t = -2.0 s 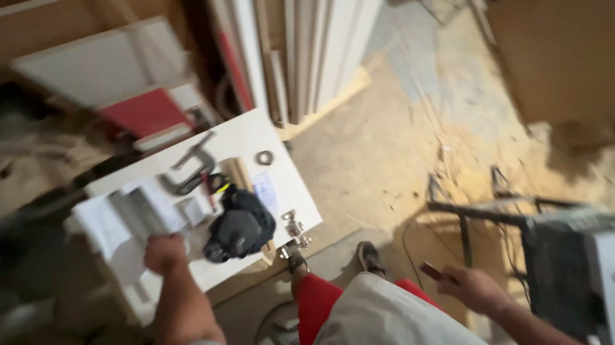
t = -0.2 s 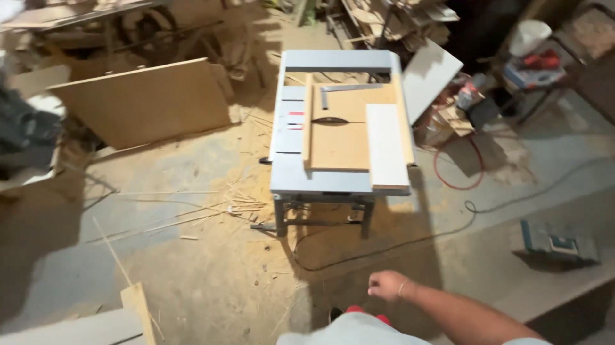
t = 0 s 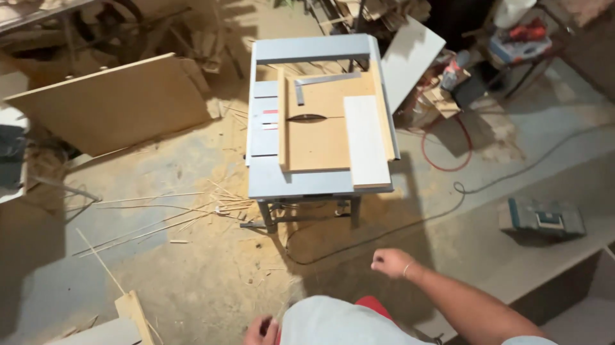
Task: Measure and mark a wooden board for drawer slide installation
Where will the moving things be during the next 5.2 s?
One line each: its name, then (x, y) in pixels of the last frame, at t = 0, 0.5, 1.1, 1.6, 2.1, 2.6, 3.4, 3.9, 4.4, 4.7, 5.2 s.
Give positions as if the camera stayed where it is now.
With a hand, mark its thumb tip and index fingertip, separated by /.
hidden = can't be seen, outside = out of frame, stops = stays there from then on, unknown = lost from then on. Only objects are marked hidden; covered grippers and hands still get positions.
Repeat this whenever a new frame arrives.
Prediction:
left hand: (277, 313)/(274, 309) (335, 198)/(331, 186) (360, 167)/(344, 167) (364, 175)/(351, 187) (366, 183)/(360, 187) (363, 193)/(359, 199) (377, 186)/(379, 191) (381, 180)/(383, 184) (375, 182)/(369, 189) (368, 178)/(358, 186) (375, 182)/(368, 189)
right hand: (373, 266)/(377, 267) (415, 254)/(417, 259) (444, 161)/(444, 164) (372, 95)/(372, 91) (361, 91)/(365, 93) (364, 90)/(364, 92) (364, 93)/(363, 94) stops

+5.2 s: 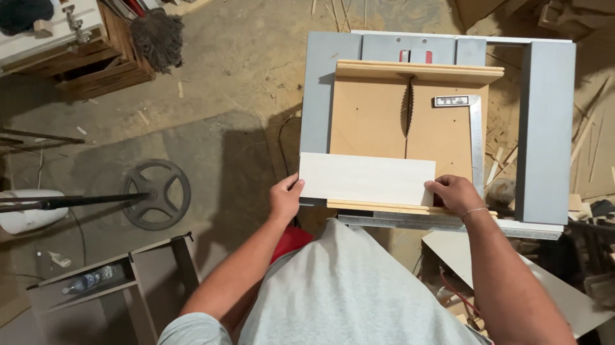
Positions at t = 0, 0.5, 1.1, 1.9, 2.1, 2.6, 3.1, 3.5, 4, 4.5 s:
left hand: (303, 181)/(298, 173) (297, 182)/(292, 174) (291, 181)/(287, 174) (294, 181)/(288, 174) (293, 181)/(288, 174) (293, 181)/(288, 174) (292, 182)/(287, 174) stops

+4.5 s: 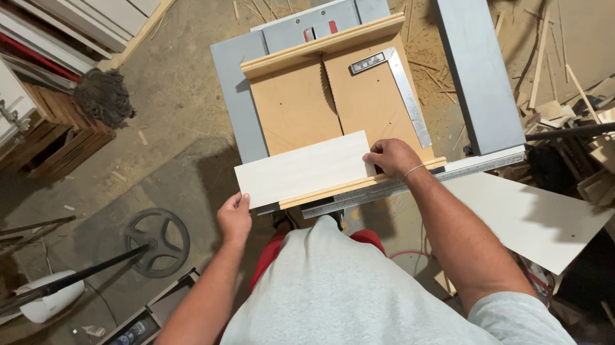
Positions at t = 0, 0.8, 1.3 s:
left hand: (245, 196)/(241, 193) (249, 193)/(246, 191) (245, 187)/(237, 179)

